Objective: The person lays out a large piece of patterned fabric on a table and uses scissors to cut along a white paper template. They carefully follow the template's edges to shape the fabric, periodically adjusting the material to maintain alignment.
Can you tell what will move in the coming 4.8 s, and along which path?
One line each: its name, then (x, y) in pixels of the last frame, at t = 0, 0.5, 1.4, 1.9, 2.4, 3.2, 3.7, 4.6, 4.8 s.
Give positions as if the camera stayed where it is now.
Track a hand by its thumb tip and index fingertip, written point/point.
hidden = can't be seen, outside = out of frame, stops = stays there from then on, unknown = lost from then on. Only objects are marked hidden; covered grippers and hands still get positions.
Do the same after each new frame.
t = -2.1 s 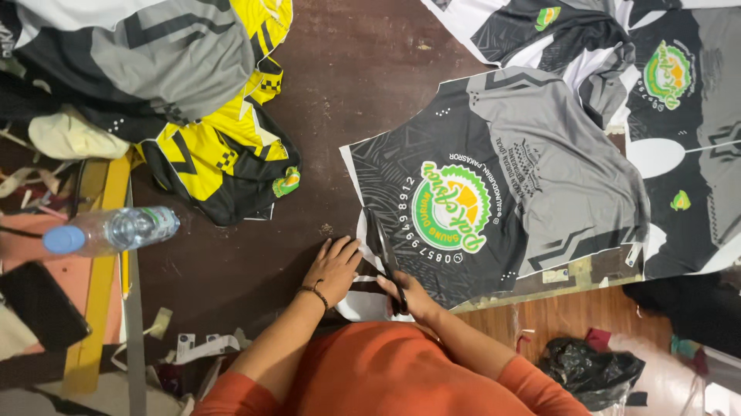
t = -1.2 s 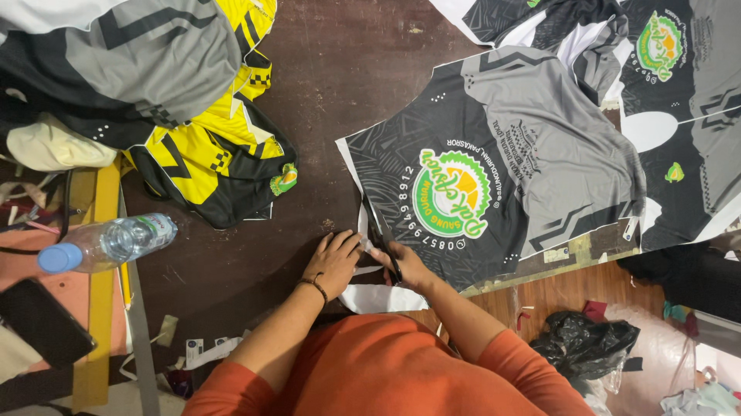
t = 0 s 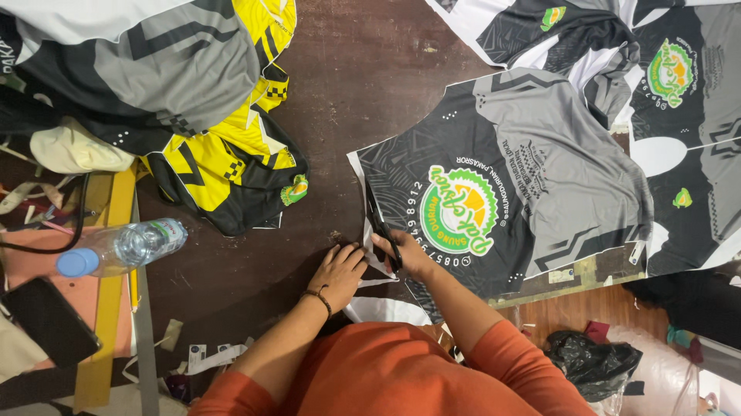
black scissors: (381, 228) (379, 218) (471, 203) (443, 283) (522, 340) (663, 211) (647, 159) outside outside
black and gray jersey panel with large green logo: (501, 191) (501, 191) (517, 196) (465, 260) hidden hidden hidden hidden hidden
large printed fabric sheet: (648, 75) (648, 75) (648, 75) (648, 75) (648, 75) (689, 6) (644, 44) outside outside
white fabric offcut strip: (382, 309) (382, 309) (380, 307) (312, 280) (288, 270) stops
left hand: (366, 286)/(367, 269) (366, 284)/(368, 268) (351, 313)/(352, 310) (403, 294)/(407, 289) unknown
right hand: (371, 242)/(381, 257) (366, 230)/(378, 245) (467, 235)/(478, 222) (427, 310)/(444, 307) (495, 346)/(511, 368) (643, 222)/(648, 226) (639, 181)/(647, 183) outside outside

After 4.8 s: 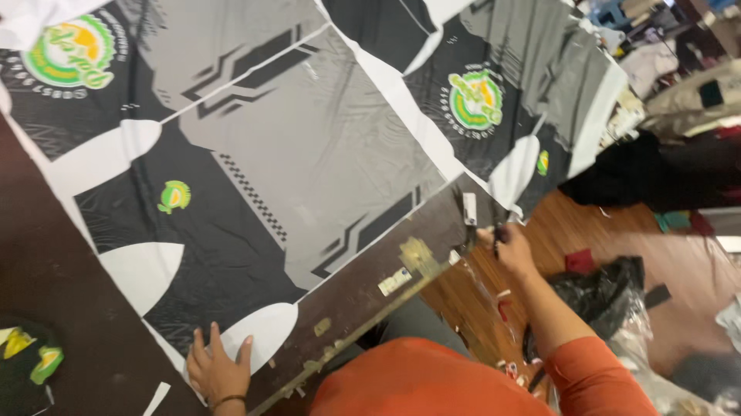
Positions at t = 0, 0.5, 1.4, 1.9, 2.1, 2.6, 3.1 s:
black scissors: (500, 222) (480, 217) (468, 209) (466, 203) (460, 195) (453, 189) (448, 180)
large printed fabric sheet: (324, 144) (345, 143) (341, 138) stops
left hand: (246, 341)/(214, 331) (338, 287)/(326, 266) (413, 256)/(404, 228) stops
right hand: (481, 237)/(492, 240) (478, 235)/(486, 245) (470, 227)/(480, 235) (466, 222)/(478, 230) (460, 216)/(473, 225) (453, 210)/(468, 217) (449, 200)/(463, 209)

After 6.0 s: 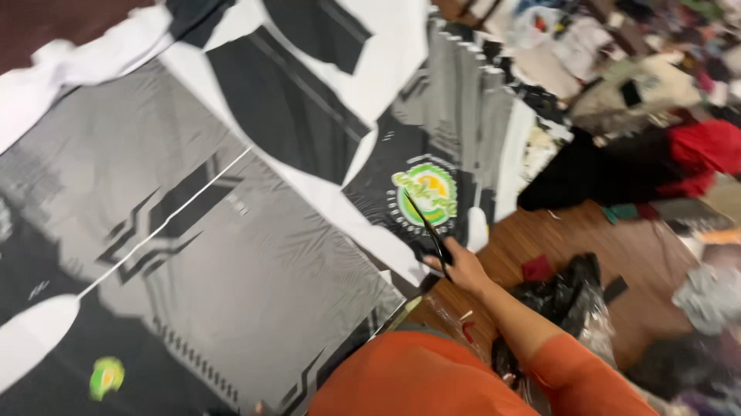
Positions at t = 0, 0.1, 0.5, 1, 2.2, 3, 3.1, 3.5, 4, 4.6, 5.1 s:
black scissors: (432, 235) (436, 266) (383, 270) (370, 256) (359, 244) (352, 242) (352, 241) (349, 238) (341, 231) (330, 217) (325, 211)
right hand: (429, 268)/(445, 260) (423, 282)/(439, 276) (384, 295)/(403, 297) (363, 276)/(382, 279) (350, 269)/(369, 272) (346, 265)/(364, 269) (346, 265)/(363, 269) (340, 258)/(359, 261) (331, 249)/(353, 251) (322, 235)/(342, 240) (315, 228)/(335, 232)

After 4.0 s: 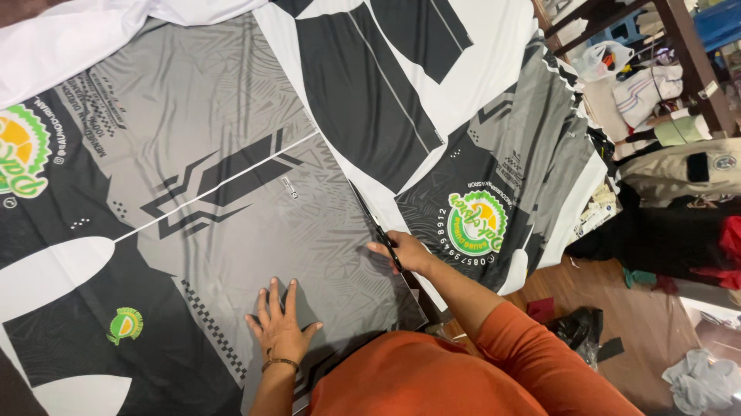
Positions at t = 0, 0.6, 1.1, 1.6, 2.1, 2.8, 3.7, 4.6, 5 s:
black scissors: (381, 235) (372, 218) (369, 211) (362, 200) (357, 188) (374, 174) (386, 116) (359, 128) (349, 133)
left hand: (320, 331)/(294, 289) (321, 332)/(296, 288) (321, 331)/(296, 288) (322, 332)/(298, 288) (323, 333)/(298, 289) (364, 198)/(349, 168) (373, 198)/(362, 169) stops
right hand: (367, 251)/(387, 258) (361, 235)/(378, 243) (356, 226)/(373, 233) (348, 214)/(365, 223) (345, 203)/(364, 210) (376, 187)/(389, 200) (414, 131)/(417, 116) (388, 143)/(397, 123) (378, 149)/(388, 129)

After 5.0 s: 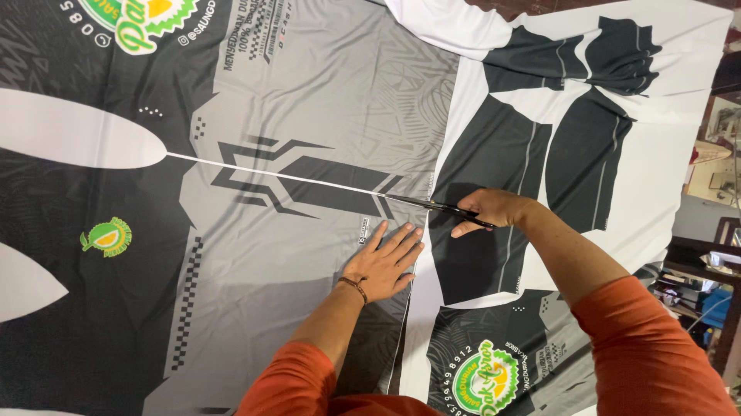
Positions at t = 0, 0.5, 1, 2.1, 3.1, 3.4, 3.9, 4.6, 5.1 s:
black scissors: (438, 207) (420, 202) (403, 197) (367, 187) (335, 182) (331, 184) (317, 183) (296, 178) (278, 174)
left hand: (416, 281)/(428, 249) (415, 282)/(425, 250) (415, 281)/(424, 251) (422, 281)/(430, 249) (304, 261)/(294, 224) (303, 259)/(293, 224) (304, 259)/(295, 224) stops
right hand: (453, 244)/(475, 233) (431, 236)/(452, 225) (417, 232)/(437, 221) (381, 219)/(400, 210) (347, 218)/(368, 207) (345, 219)/(368, 207) (328, 219)/(353, 208) (301, 213)/(328, 204) (283, 209)/(309, 199)

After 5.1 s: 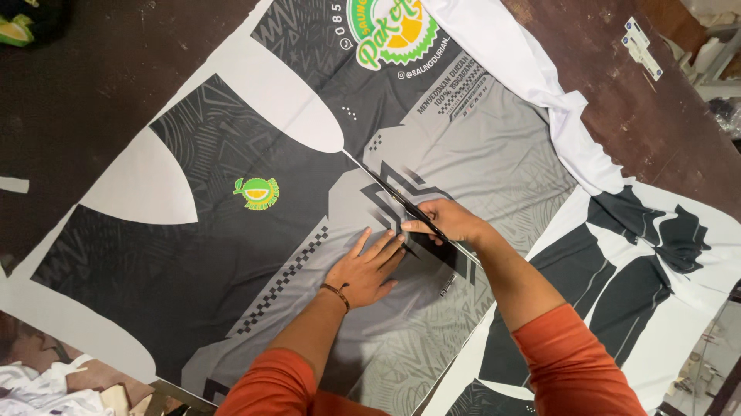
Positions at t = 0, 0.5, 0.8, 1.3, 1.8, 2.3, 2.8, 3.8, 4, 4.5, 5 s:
black scissors: (410, 207) (403, 199) (403, 201) (457, 264) (420, 320) (259, 380) (243, 330) (224, 329) (224, 328) (232, 330) (256, 321)
large printed fabric sheet: (426, 239) (426, 239) (426, 239) (398, 229) (424, 213) (429, 258) (404, 267) stops
left hand: (399, 286)/(406, 256) (397, 287)/(406, 256) (398, 295)/(401, 257) (262, 186)/(248, 147) (200, 246)/(200, 215) (192, 305)/(200, 271) (189, 302)/(214, 276) (185, 305)/(212, 284) (183, 305)/(212, 283) (183, 308)/(210, 285) (196, 311)/(214, 287)
right hand: (401, 237)/(423, 239) (395, 226)/(418, 227) (392, 235)/(417, 233) (451, 284)/(471, 278) (405, 339)/(426, 327) outside/(260, 414) (210, 359)/(226, 373) (189, 356)/(199, 369) (189, 355)/(201, 371) (199, 356)/(215, 371) (232, 351)/(253, 362)

